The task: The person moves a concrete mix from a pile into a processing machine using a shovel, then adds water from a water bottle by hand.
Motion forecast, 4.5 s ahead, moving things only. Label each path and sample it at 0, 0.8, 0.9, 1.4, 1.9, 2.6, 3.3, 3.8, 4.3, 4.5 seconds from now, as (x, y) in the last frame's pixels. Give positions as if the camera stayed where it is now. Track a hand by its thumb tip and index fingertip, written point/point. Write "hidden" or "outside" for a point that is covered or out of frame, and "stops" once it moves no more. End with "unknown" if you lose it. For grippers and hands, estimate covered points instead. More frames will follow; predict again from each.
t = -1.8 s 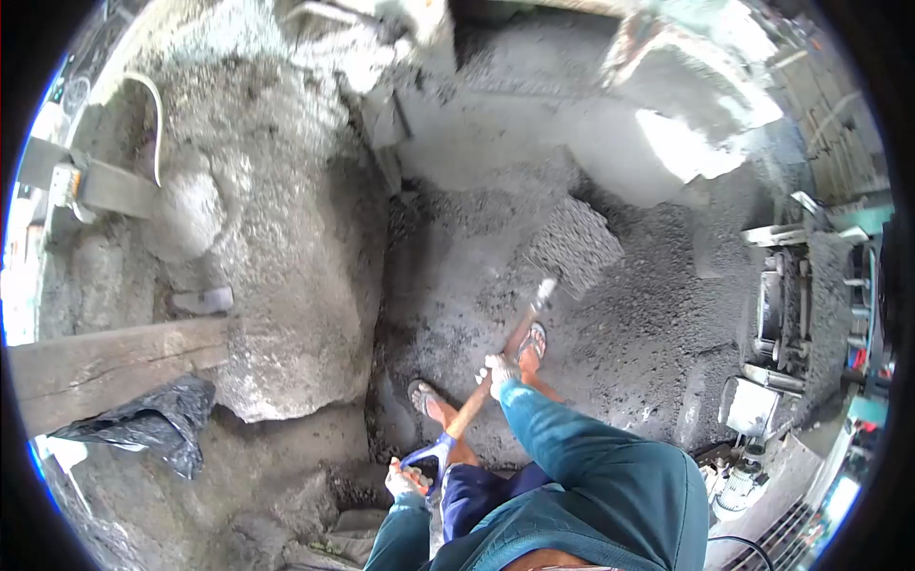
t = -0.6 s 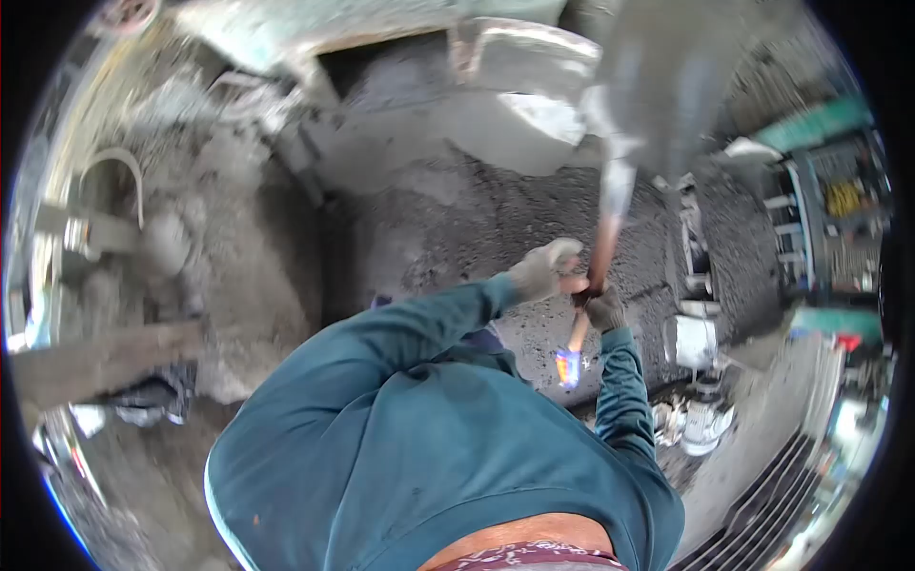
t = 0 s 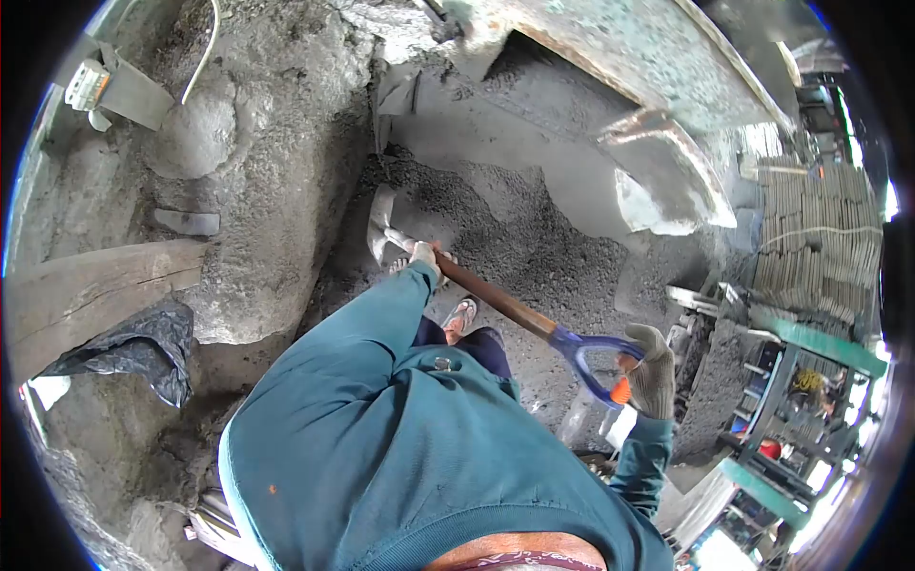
shovel with blue D-grip: (460, 276) (505, 239) (500, 230) (455, 214) (475, 225) (641, 319) (472, 370) (475, 341) (489, 371) (548, 405)
left hand: (432, 241)/(435, 244) (500, 225)/(496, 233) (499, 214)/(495, 221) (455, 200)/(457, 203) (464, 211)/(468, 218) (617, 294)/(615, 296) (470, 380)/(465, 388) (481, 329)/(478, 328) (485, 380)/(482, 380) (541, 421)/(536, 420)
right hand: (620, 353)/(630, 334) (560, 302)/(563, 263) (543, 300)/(545, 257) (466, 284)/(469, 262) (559, 263)/(579, 235) (727, 406)/(727, 389) (444, 502)/(442, 504) (457, 425)/(455, 426) (425, 486)/(424, 485) (444, 501)/(444, 501)

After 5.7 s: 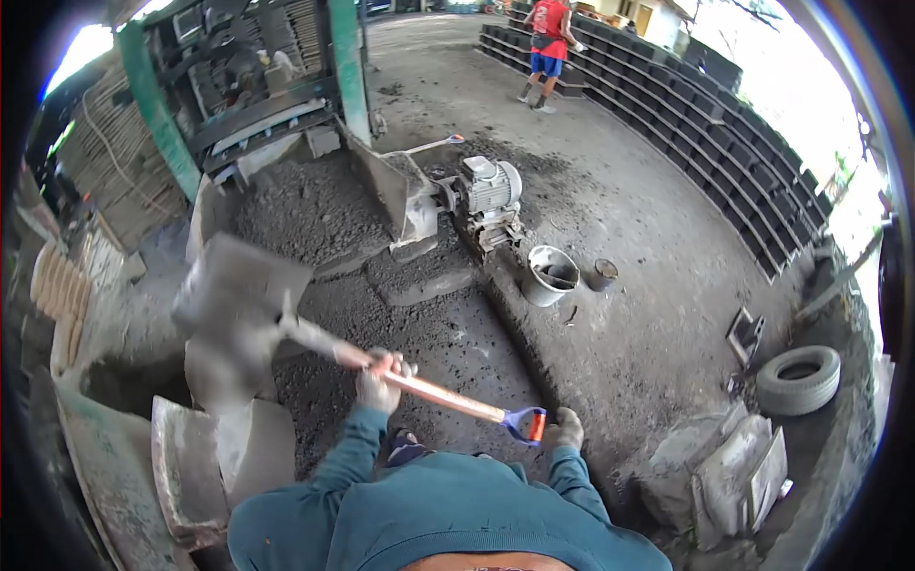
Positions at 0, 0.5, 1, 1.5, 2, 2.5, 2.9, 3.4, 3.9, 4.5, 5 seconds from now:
shovel with blue D-grip: (357, 358) (352, 440) (366, 446) (410, 471) (405, 376) (336, 267) (312, 225) (447, 335) (358, 248) (388, 217) (300, 241)
left hand: (388, 357)/(384, 359) (379, 429)/(385, 439) (392, 439)/(399, 448) (392, 452)/(400, 461) (433, 376)/(427, 378) (348, 261)/(345, 267) (312, 201)/(312, 212) (470, 332)/(462, 339) (359, 231)/(356, 236) (372, 197)/(396, 202) (301, 245)/(355, 224)
right hand: (550, 423)/(557, 414) (545, 458)/(549, 459) (548, 477)/(551, 477) (565, 464)/(569, 465) (580, 471)/(575, 470) (538, 417)/(538, 426) (446, 339)/(444, 338) (617, 476)/(615, 470) (486, 399)/(491, 393) (751, 298)/(766, 271) unknown

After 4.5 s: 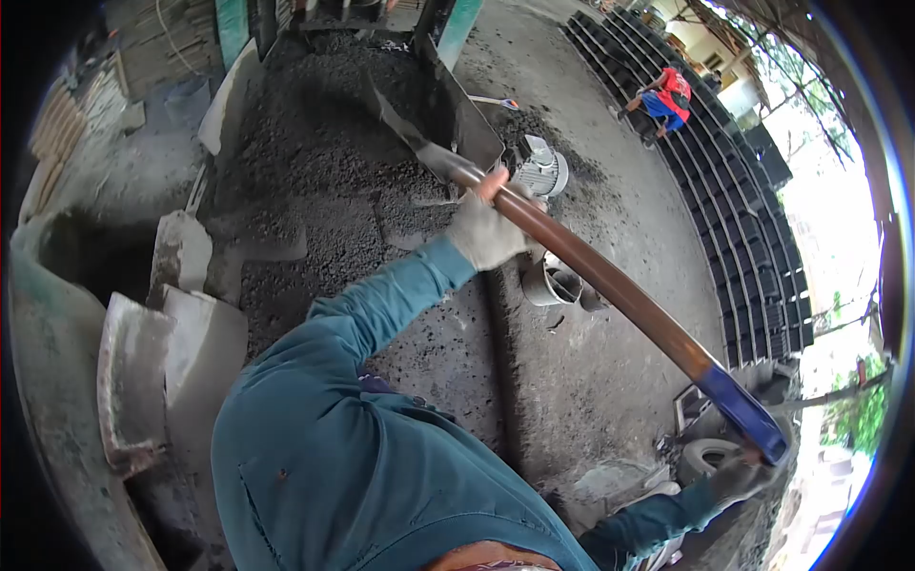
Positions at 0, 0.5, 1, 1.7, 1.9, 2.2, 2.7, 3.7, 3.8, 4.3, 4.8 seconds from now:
shovel with blue D-grip: (518, 210) (441, 216) (375, 117) (378, 398) (344, 461) (276, 565) (292, 506) (373, 561) (382, 556) (467, 495) (370, 487)
left hand: (494, 168)/(525, 192) (406, 200)/(491, 207) (340, 89)/(356, 100) (354, 385)/(359, 390) (308, 439)/(314, 440) (242, 515)/(248, 509) (285, 477)/(295, 468) outside outside (584, 518)/(579, 501) (481, 513)/(480, 505)

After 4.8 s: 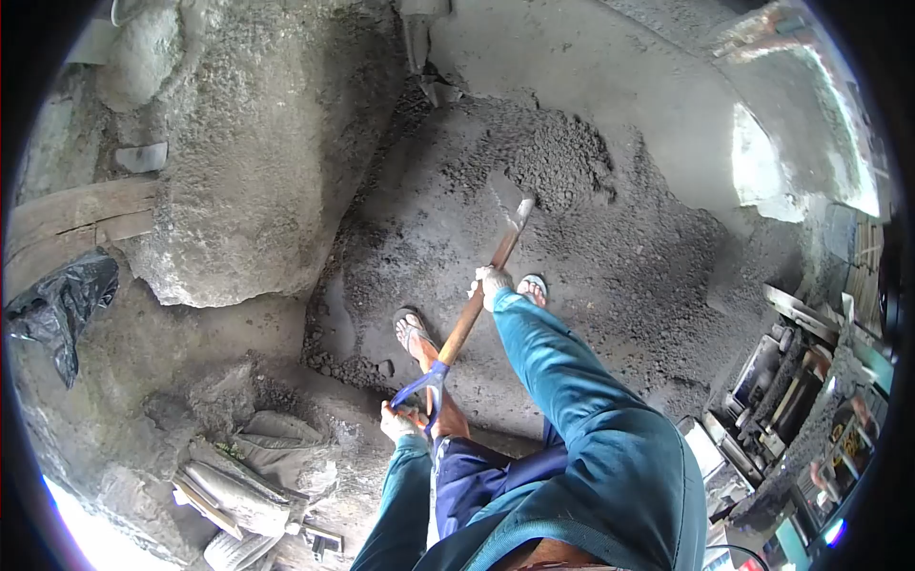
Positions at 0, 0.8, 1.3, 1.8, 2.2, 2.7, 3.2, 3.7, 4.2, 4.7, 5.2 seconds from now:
shovel with blue D-grip: (489, 274) (755, 523) (426, 369) (542, 305) (711, 393) hidden outside (731, 227) (695, 212) (624, 136) (704, 236)
left hand: (380, 402)/(396, 409) outside/(492, 560) (302, 483)/(319, 478) (388, 386)/(397, 400) (424, 429)/(447, 452) unknown
right hand: (477, 268)/(482, 269) (795, 454)/(794, 447) (410, 371)/(411, 373) (528, 300)/(533, 300) (707, 401)/(708, 403) unknown

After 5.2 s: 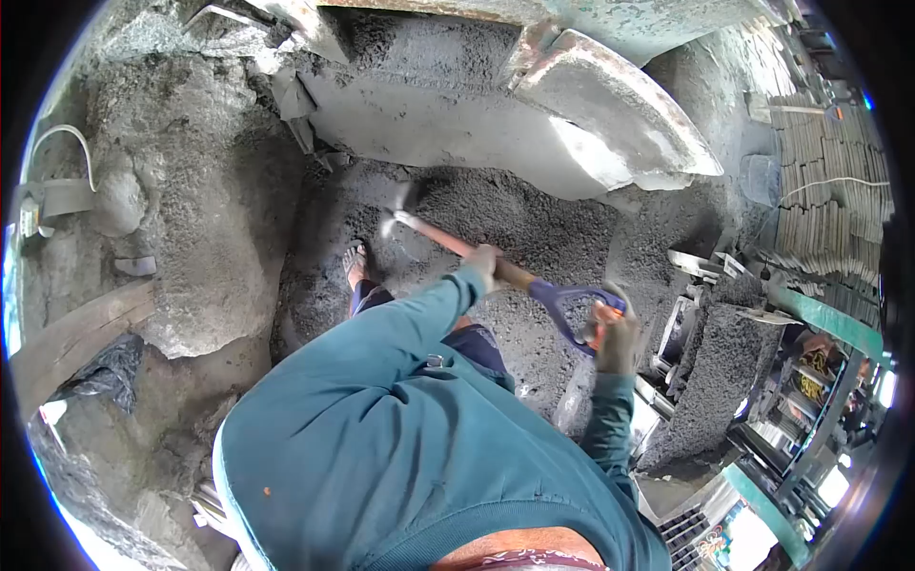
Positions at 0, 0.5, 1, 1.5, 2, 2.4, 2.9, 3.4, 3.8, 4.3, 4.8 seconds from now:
shovel with blue D-grip: (475, 257) (505, 256) (447, 278) (459, 373) (459, 384) (460, 422) (491, 327) (473, 352) (583, 408) (449, 409) (445, 316)
left hand: (493, 250)/(492, 254) (522, 253)/(517, 258) (448, 261)/(452, 270) (463, 320)/(464, 327) (467, 364)/(459, 378) (466, 428)/(461, 429) (497, 322)/(493, 320) (474, 369)/(468, 368) (576, 458)/(572, 449) (453, 414)/(449, 416) (454, 311)/(449, 311)
right hand: (593, 305)/(600, 283) (604, 309)/(609, 294) (520, 316)/(535, 298) (481, 493)/(489, 481) (446, 490)/(452, 485) (436, 521)/(437, 519) (468, 410)/(471, 410) (406, 452)/(408, 452) (450, 445)/(452, 446) (418, 502)/(420, 504) (427, 402)/(432, 403)

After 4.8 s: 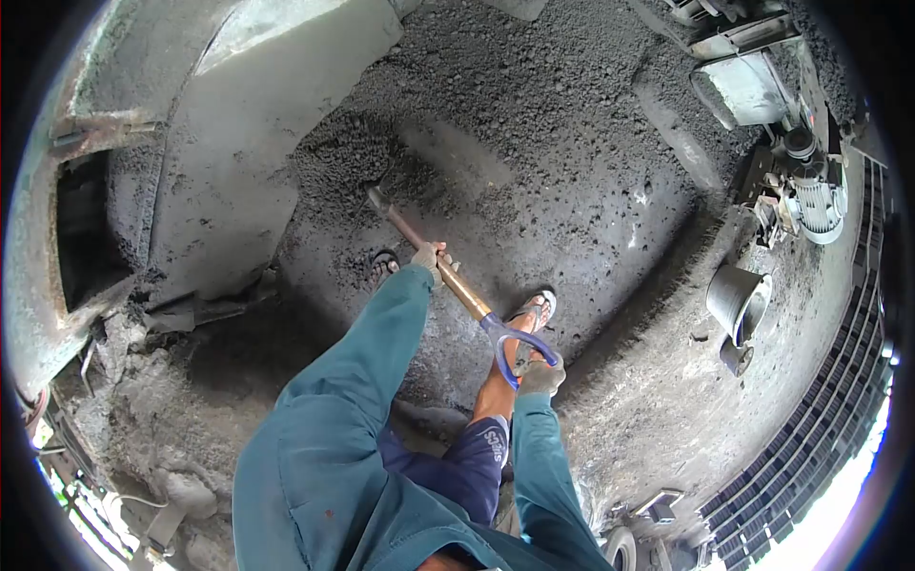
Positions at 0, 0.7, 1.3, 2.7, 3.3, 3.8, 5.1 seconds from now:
shovel with blue D-grip: (433, 261) (444, 357) hidden (664, 330) (365, 560) (346, 536) (354, 539)
left hand: (443, 243)/(439, 250) (494, 372)/(484, 375) unknown
right hand: (533, 356)/(540, 351) (531, 497)/(533, 496) outside outside/(654, 558) outside outside outside

